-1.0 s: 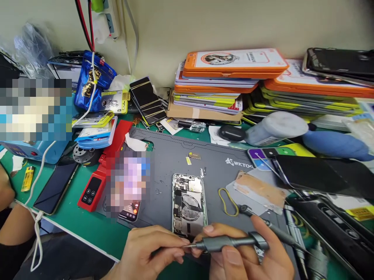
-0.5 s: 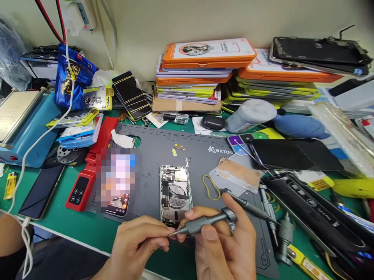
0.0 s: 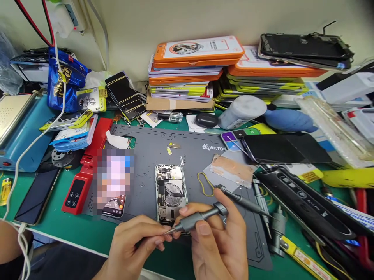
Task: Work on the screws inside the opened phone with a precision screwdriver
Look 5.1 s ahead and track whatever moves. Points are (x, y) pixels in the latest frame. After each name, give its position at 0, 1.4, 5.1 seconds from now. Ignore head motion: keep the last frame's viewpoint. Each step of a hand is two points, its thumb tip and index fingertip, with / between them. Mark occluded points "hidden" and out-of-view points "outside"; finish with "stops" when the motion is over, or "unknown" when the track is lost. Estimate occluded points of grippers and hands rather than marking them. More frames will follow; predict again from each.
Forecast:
gray precision screwdriver: (198, 219) (204, 221) (206, 229)
left hand: (161, 235)/(174, 231) (157, 223)/(164, 207) (164, 236)/(167, 236)
right hand: (206, 214)/(212, 192) (190, 216)/(215, 210) (210, 229)/(226, 204)

